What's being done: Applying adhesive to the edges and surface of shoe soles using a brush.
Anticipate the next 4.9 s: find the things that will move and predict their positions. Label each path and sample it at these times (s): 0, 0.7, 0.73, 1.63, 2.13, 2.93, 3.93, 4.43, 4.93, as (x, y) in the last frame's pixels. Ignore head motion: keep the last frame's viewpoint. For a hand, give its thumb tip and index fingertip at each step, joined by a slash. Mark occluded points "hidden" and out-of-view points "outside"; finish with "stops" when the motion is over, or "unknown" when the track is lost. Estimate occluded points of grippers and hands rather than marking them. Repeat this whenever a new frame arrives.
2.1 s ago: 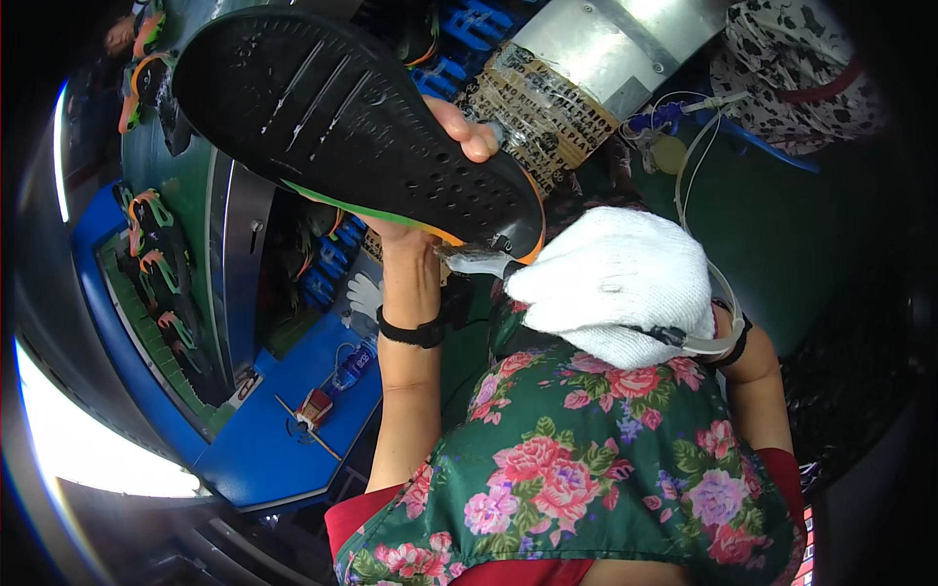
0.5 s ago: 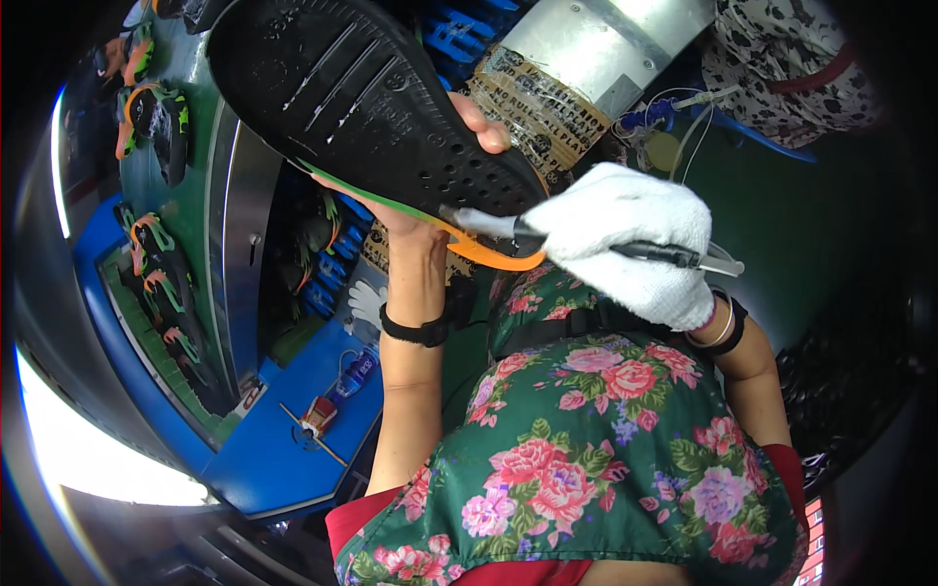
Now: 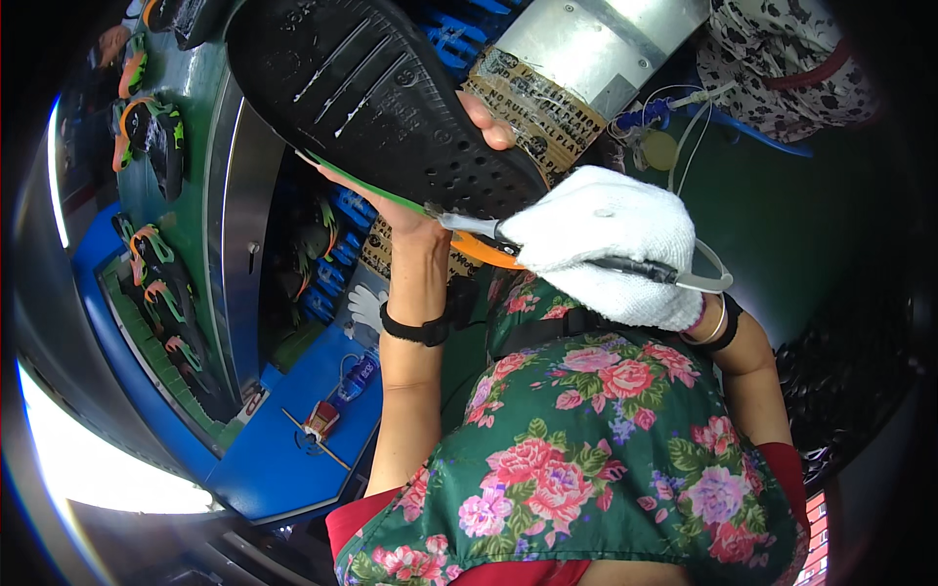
black shoe sole with orange and green trim: (384, 117) (359, 122) (359, 121) (370, 127) (387, 125) (462, 120) (513, 143) (493, 152) (485, 140)
glue brush with black handle and feed tube: (557, 249) (572, 251) (568, 251) (578, 274) (585, 272) (581, 264) (587, 256) (597, 182) (596, 179)
left hand: (300, 175)/(451, 97) (322, 159)/(424, 106) (325, 158)/(429, 106) (316, 155)/(438, 107) (314, 159)/(432, 92) (323, 120)/(500, 80) (429, 86)/(537, 108) (469, 164)/(515, 140) (417, 174)/(490, 124)
right hand: (549, 264)/(539, 251) (560, 260)/(551, 248) (559, 264)/(552, 251) (572, 290)/(569, 290) (580, 294)/(570, 291) (572, 282)/(556, 281) (579, 281)/(570, 273) (581, 209)/(564, 191) (578, 191)/(571, 172)

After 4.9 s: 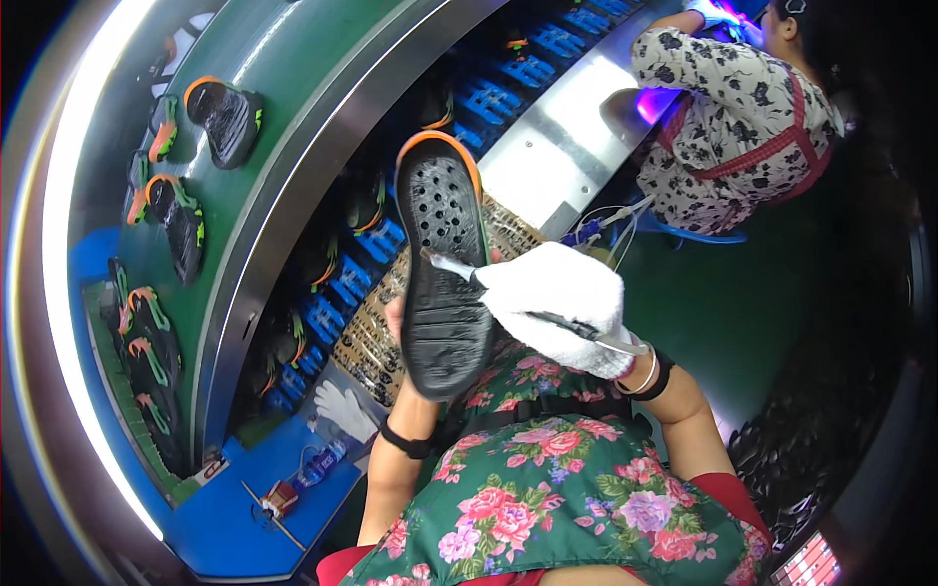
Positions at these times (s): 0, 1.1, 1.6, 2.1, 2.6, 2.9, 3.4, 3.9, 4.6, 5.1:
black shoe sole with orange and green trim: (444, 267) (441, 258) (435, 230) (422, 230) (431, 226) (428, 225) (430, 225) (459, 223) (480, 230) (462, 202)
glue brush with black handle and feed tube: (516, 299) (493, 279) (483, 299) (500, 314) (500, 345) (509, 328) (518, 334) (519, 323) (532, 320) (522, 302)
left hand: (390, 289)/(449, 253) (401, 279)/(462, 241) (380, 258)/(467, 208) (363, 257)/(429, 194) (360, 248)/(441, 199) (356, 246)/(434, 194) (351, 247)/(466, 199) (384, 229)/(474, 197) (422, 225)/(453, 211) (398, 210)/(483, 197)
right hand: (504, 308)/(496, 294) (488, 302)/(466, 277) (478, 319)/(463, 296) (488, 329)/(467, 307) (491, 369)/(474, 353) (498, 355)/(482, 344) (511, 351)/(507, 348) (512, 349)/(490, 337) (534, 353)/(515, 344) (517, 321)/(511, 308)

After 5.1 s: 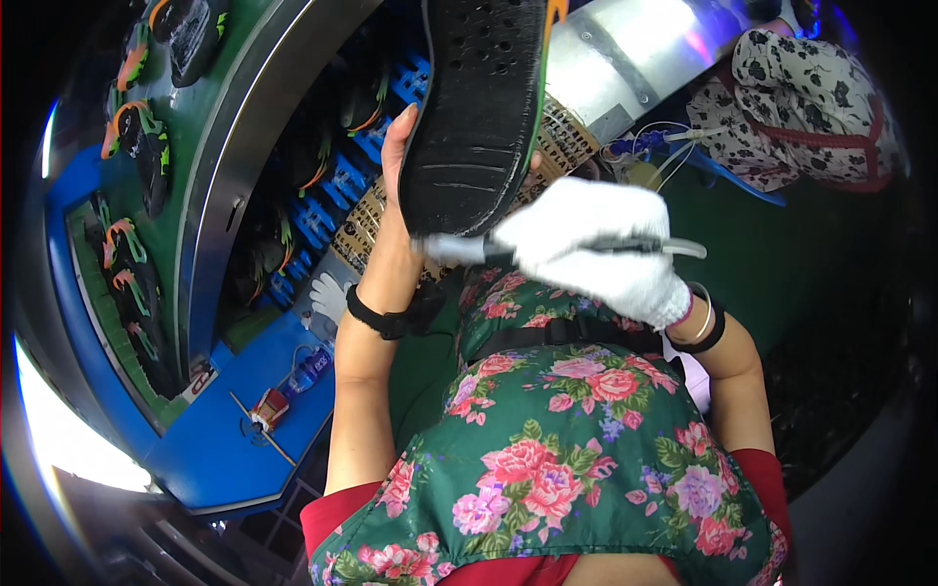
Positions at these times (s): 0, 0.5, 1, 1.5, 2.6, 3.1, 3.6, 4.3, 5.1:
black shoe sole with orange and green trim: (472, 105) (507, 140) (510, 163) (524, 224) (394, 246) (400, 251) (407, 258) stops
black shoe sole with orange and green trim: hidden hidden hidden hidden hidden hidden hidden outside (618, 164)
glue brush with black handle and feed tube: (539, 248) (600, 120) (593, 267) (557, 323) (545, 188) (673, 138) (727, 159) (749, 181) (762, 217)
left hand: (390, 105)/(504, 95) (438, 145)/(528, 146) (426, 149)/(514, 129) (434, 169)/(493, 157) (372, 264)/(391, 251) (407, 59)/(408, 32) unknown
right hand: (530, 270)/(524, 254) (576, 135)/(567, 115) (571, 285)/(566, 262) (556, 349)/(541, 338) (543, 195)/(531, 179) (665, 156)/(669, 139) (725, 171)/(728, 162) (742, 190)/(748, 173) (744, 238)/(755, 200)

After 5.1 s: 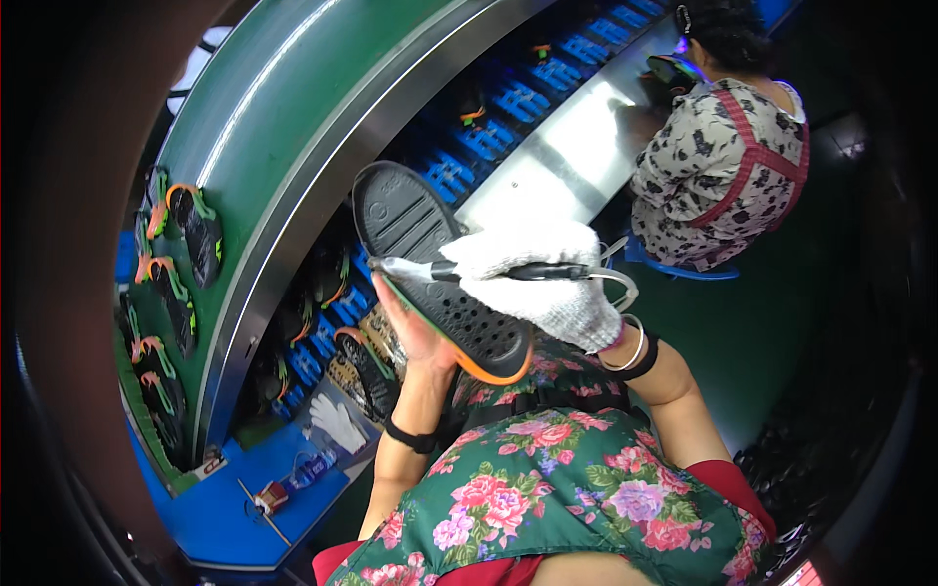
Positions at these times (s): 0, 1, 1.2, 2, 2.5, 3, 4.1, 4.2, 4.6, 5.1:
black shoe sole with orange and green trim: (437, 275) (447, 288) (444, 285) (432, 270) (423, 261) (419, 245) (394, 231) (398, 223) (394, 203) (394, 193)
glue brush with black handle and feed tube: (484, 271) (459, 265) (452, 286) (473, 302) (495, 306) (502, 323) (529, 298) (521, 314) (522, 286) (526, 279)
left hand: (366, 286)/(419, 244) (394, 302)/(450, 255) unknown
right hand: (477, 290)/(462, 265) (452, 325)/(421, 300) (463, 313)/(437, 286) (468, 321)/(446, 307) (490, 332)/(470, 314) (492, 344)/(474, 329) (519, 320)/(512, 306) (517, 324)/(508, 314) (517, 304)/(508, 292) (521, 300)/(510, 288)

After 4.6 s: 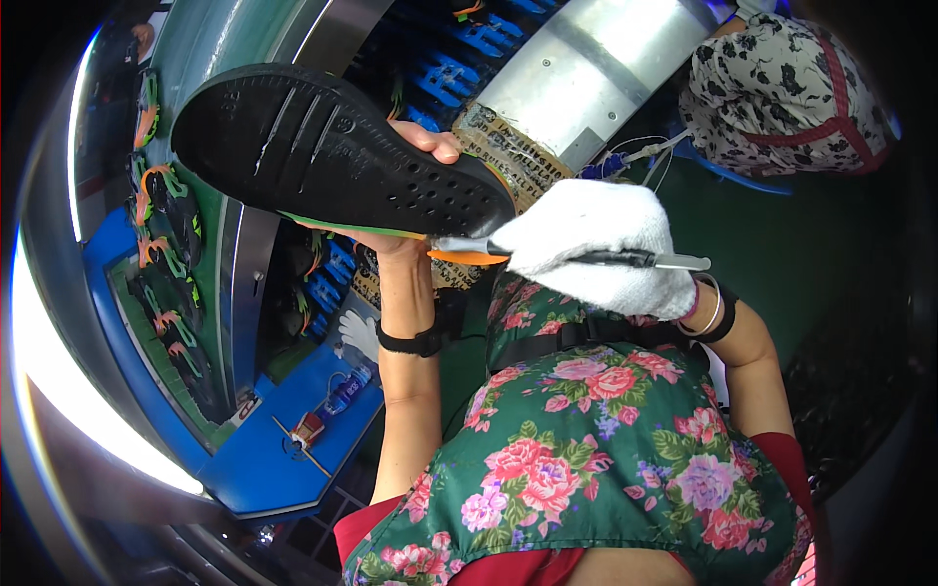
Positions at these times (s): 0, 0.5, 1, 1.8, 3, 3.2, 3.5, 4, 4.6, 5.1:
black shoe sole with orange and green trim: (349, 164) (351, 146) (400, 134) (474, 125) (563, 148) (564, 148) (554, 152) (540, 159) (505, 176) (527, 148)
glue brush with black handle and feed tube: (542, 252) (549, 241) (573, 259) (604, 241) (600, 273) (597, 251) (606, 240) (624, 174) (606, 202) (589, 171)
left hand: (289, 219)/(394, 137) (285, 206)/(391, 113) (313, 194)/(428, 96) (364, 134)/(513, 95) (486, 78)/(585, 124) (507, 73)/(565, 99) (508, 84)/(563, 114) (524, 158)/(563, 142) (437, 213)/(509, 168) (503, 184)/(556, 162)
right hand: (536, 274)/(522, 264) (541, 266)/(526, 258) (557, 278)/(552, 275) (590, 254)/(583, 248) (605, 298)/(591, 290) (593, 278)/(579, 268) (598, 260)/(590, 255) (623, 183)/(612, 169) (608, 214)/(597, 203) (586, 216)/(560, 191)

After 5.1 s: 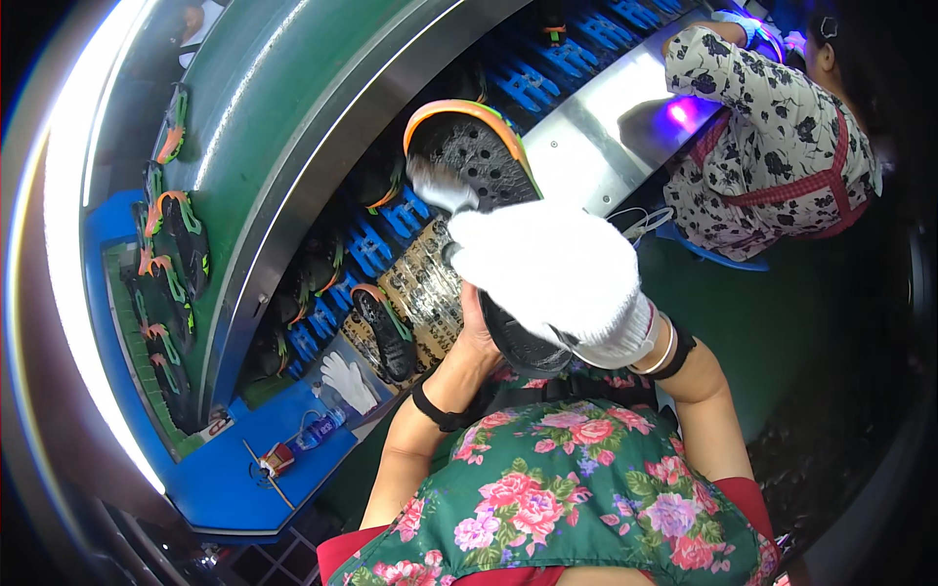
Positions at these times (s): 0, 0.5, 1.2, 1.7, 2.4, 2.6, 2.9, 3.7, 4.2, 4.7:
black shoe sole with orange and green trim: (487, 220) (466, 221) (437, 195) (422, 202) (462, 176) (480, 191) (513, 191) (508, 228) (369, 218) (249, 170)
glue brush with black handle and feed tube: (501, 242) (527, 239) (514, 287) (540, 287) (552, 296) (560, 339) (553, 339) (582, 246) (629, 281) (611, 284)
left hand: (458, 253)/(517, 233) (420, 244)/(492, 211) (393, 214)/(487, 163) (379, 212)/(470, 158) (393, 191)/(509, 160) (399, 193)/(517, 171) (445, 177)/(517, 180) (465, 227)/(527, 219) (286, 306)/(387, 192) (280, 180)/(319, 126)
right hand: (500, 283)/(468, 260) (524, 267)/(501, 241) (503, 306)/(490, 294) (528, 311)/(521, 291) (545, 314)/(534, 305) (560, 362)/(544, 354) (551, 371)/(527, 358) (571, 259)/(558, 246) (620, 295)/(626, 287) (607, 289)/(604, 274)

